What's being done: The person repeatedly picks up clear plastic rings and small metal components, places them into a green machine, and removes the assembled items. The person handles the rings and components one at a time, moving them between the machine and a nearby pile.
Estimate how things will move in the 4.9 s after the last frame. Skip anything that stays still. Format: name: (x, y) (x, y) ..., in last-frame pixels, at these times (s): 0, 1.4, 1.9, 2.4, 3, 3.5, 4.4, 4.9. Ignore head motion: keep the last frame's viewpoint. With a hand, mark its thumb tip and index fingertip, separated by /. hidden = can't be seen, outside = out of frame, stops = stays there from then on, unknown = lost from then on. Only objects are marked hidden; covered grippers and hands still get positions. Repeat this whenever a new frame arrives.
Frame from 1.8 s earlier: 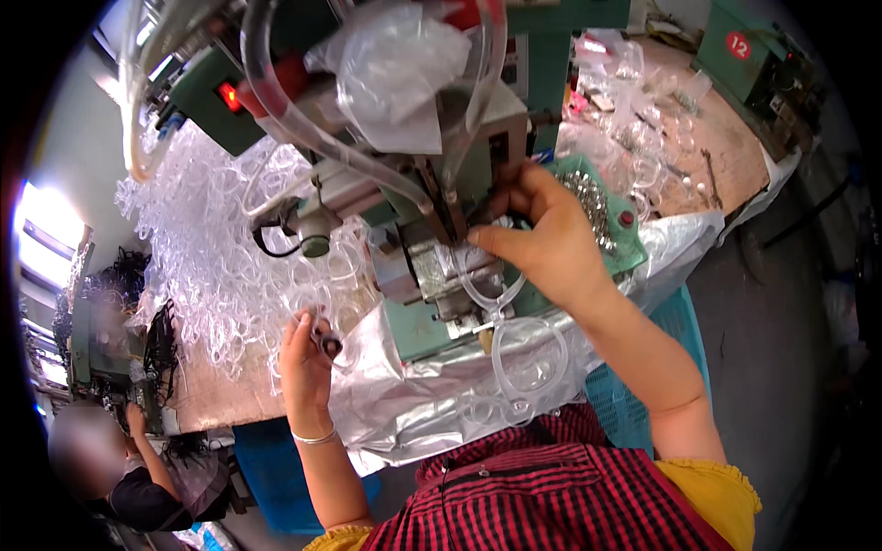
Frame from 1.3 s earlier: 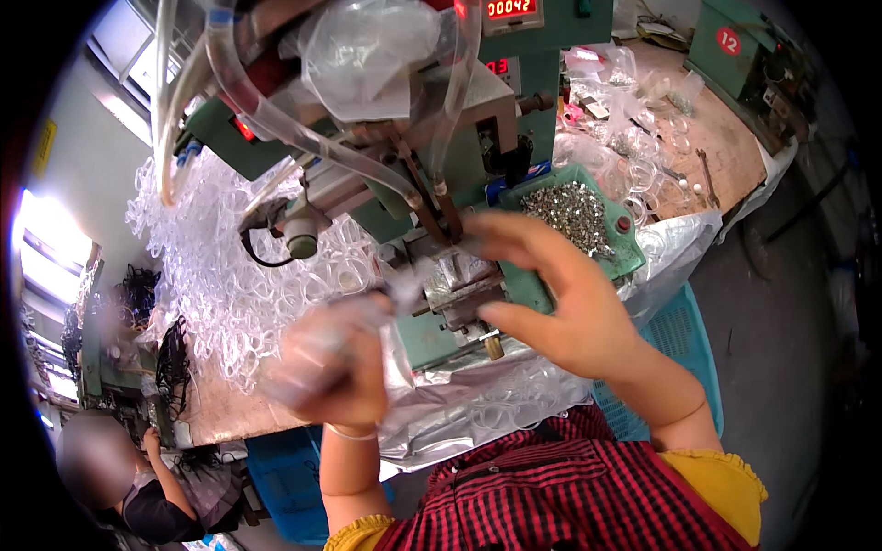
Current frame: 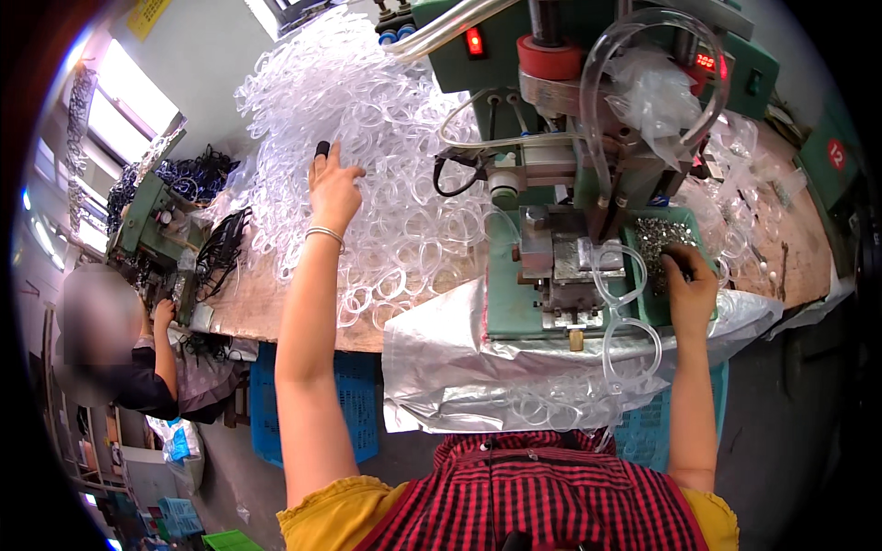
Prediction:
clear plastic eyeglass frame: hidden (525, 198) (624, 314) (623, 315) (623, 315) (625, 314) hidden hidden
clear plastic eyeglass frame: hidden hidden hidden hidden hidden (381, 220) (610, 321) (621, 315)
left hand: (347, 183)/(356, 171) (485, 213)/(487, 202) (608, 325)/(604, 334) outside (363, 159)/(367, 155) (362, 212)/(366, 209) (588, 329)/(573, 334) (594, 347)/(599, 338)
right hand: (668, 264)/(671, 254) (603, 254)/(632, 195) (661, 262)/(668, 251) (675, 254)/(676, 244) (685, 303)/(690, 291) (611, 249)/(623, 207) (652, 264)/(657, 241) (660, 249)/(666, 238)

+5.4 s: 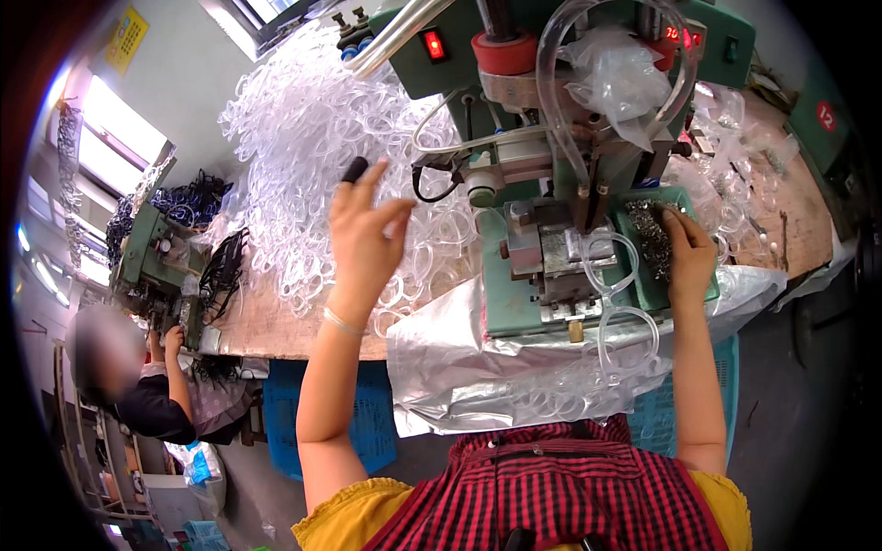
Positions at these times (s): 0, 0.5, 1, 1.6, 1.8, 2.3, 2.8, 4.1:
clear plastic eyeglass frame: hidden (374, 242) (419, 232) (612, 301) (608, 302) (611, 307) (611, 307) hidden
left hand: (391, 214)/(407, 206) (375, 227)/(378, 232) (392, 236)/(387, 223) (602, 316)/(606, 324) (603, 315)/(604, 322) (359, 245)/(353, 238) (368, 214)/(373, 207) (452, 240)/(428, 206)
right hand: (668, 216)/(665, 207) (681, 282)/(678, 268) (603, 232)/(612, 187) (665, 251)/(670, 233) (653, 250)/(656, 238) (689, 236)/(689, 228) (697, 282)/(700, 273) (591, 233)/(607, 188)

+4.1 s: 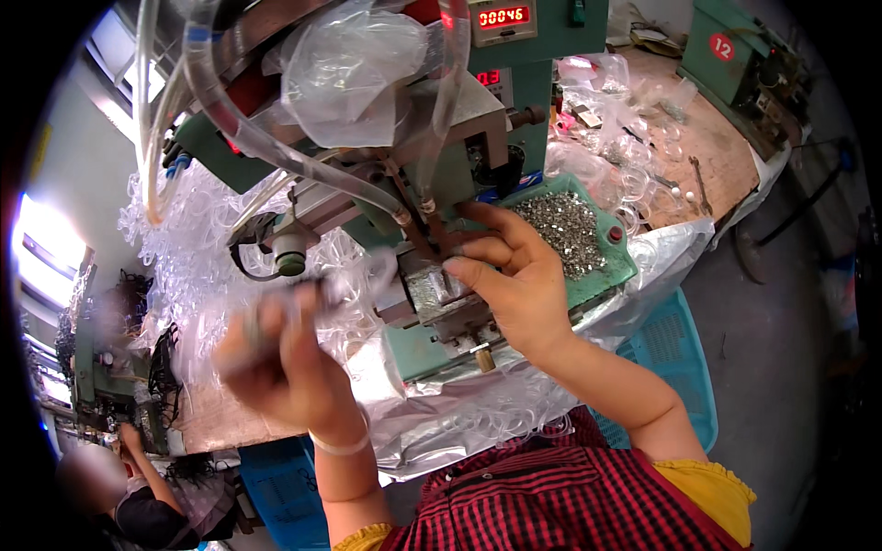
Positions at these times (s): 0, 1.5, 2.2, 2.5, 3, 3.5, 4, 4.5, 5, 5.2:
clear plastic eyeglass frame: (306, 300) (495, 331) (495, 331) (492, 333) hidden hidden hidden hidden hidden hidden
clear plastic eyeglass frame: hidden hidden (305, 328) (279, 354) (401, 369) (497, 329) stops
left hand: (287, 338)/(255, 315) (279, 321)/(275, 316) (304, 328)/(303, 314) (273, 348)/(265, 332) (379, 362)/(403, 349) (477, 310)/(518, 325) (313, 360)/(303, 357) (277, 302)/(277, 286) (327, 329)/(342, 321) (297, 325)/(316, 309)
right hand: (454, 267)/(465, 211) (554, 217)/(549, 209) (514, 260)/(511, 248) (468, 259)/(469, 209) (510, 265)/(507, 223) (548, 246)/(548, 235) (567, 227)/(562, 218) (611, 266)/(608, 255) (464, 259)/(466, 213) (469, 259)/(470, 207)

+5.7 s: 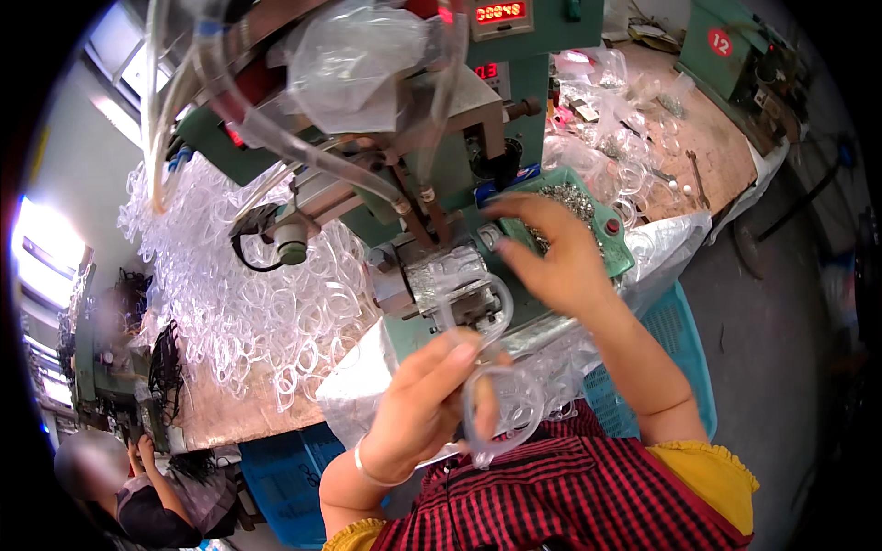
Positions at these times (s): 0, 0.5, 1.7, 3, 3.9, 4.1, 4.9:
clear plastic eyeglass frame: (484, 357) (496, 319) (492, 318) hidden hidden hidden hidden
left hand: (452, 333)/(489, 346) (474, 342)/(504, 349) (318, 320)/(325, 311) (489, 344)/(498, 338) (300, 383)/(299, 372) (292, 370)/(287, 360) (273, 356)/(256, 346)
right hand: (512, 247)/(506, 210) (562, 229)/(564, 218) (482, 243)/(479, 216) (567, 222)/(574, 217) (547, 221)/(546, 210) (558, 234)/(559, 223) (470, 246)/(472, 200)

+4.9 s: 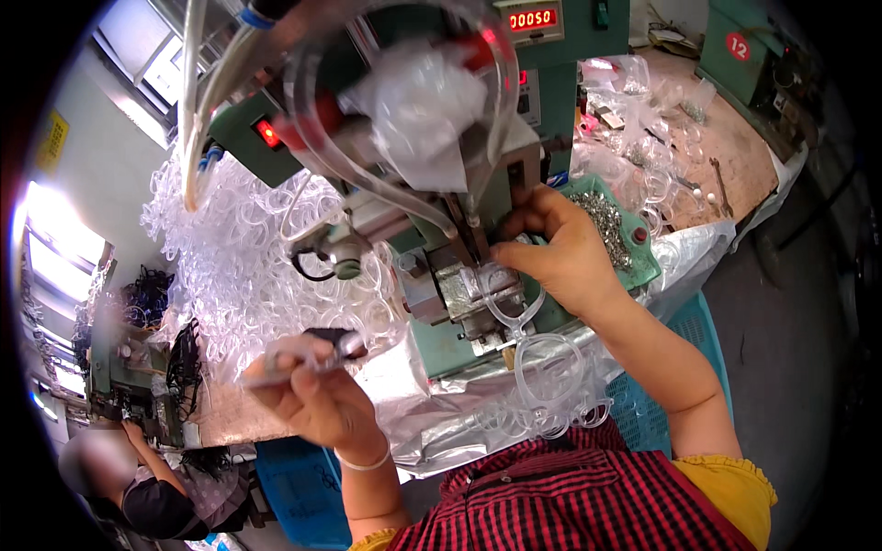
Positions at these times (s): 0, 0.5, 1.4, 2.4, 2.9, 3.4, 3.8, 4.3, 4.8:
clear plastic eyeglass frame: (306, 362) (461, 358) (521, 331) (521, 331) hidden hidden hidden hidden hidden
clear plastic eyeglass frame: hidden hidden hidden (296, 285) (338, 266) (524, 330) (536, 320) (548, 317) (548, 317)
clear plastic eyeglass frame: hidden hidden hidden hidden hidden (324, 414) (324, 414) (324, 414) (314, 394)
left hand: (296, 364)/(279, 353) (452, 363)/(443, 370) (347, 321)/(343, 310) (294, 286)/(298, 283) (305, 307)/(284, 291) (514, 348)/(514, 361) (516, 351)/(516, 356) (516, 539)/(526, 539) (323, 394)/(314, 405)
right hand: (495, 255)/(496, 208) (573, 262)/(573, 233) (606, 239)/(605, 229) (511, 257)/(505, 233) (476, 264)/(478, 209) (584, 244)/(589, 232) (595, 227)/(594, 217) (579, 248)/(573, 234) (636, 271)/(633, 260)

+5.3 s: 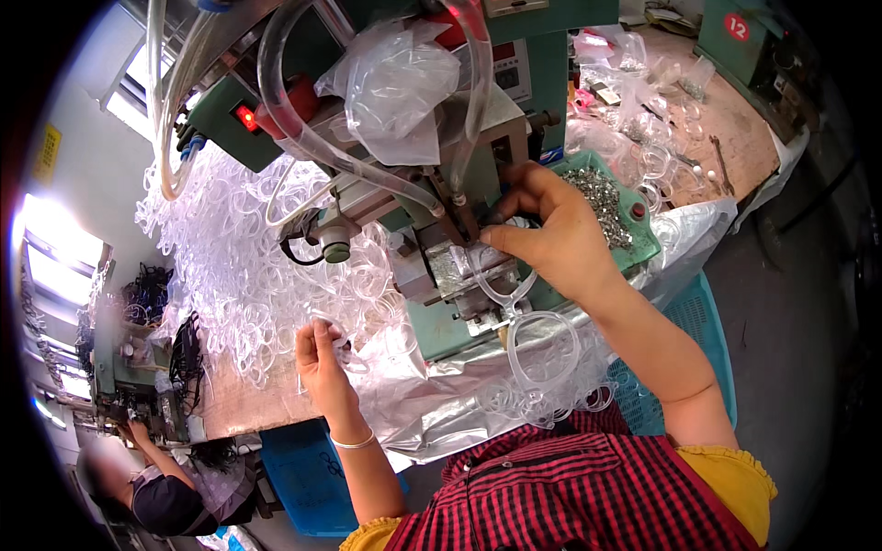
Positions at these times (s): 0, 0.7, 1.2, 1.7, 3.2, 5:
clear plastic eyeglass frame: (322, 344) (538, 303) (564, 266) (541, 284) hidden hidden
left hand: (317, 323)/(328, 327) (523, 325)/(517, 334) (537, 329)/(538, 315) (291, 352)/(288, 349) (307, 263)/(312, 241) (315, 349)/(314, 347)
right hand: (493, 234)/(493, 180) (589, 231)/(591, 211) (598, 197)/(596, 190) (562, 222)/(559, 210) (478, 243)/(485, 183) (612, 207)/(611, 193)

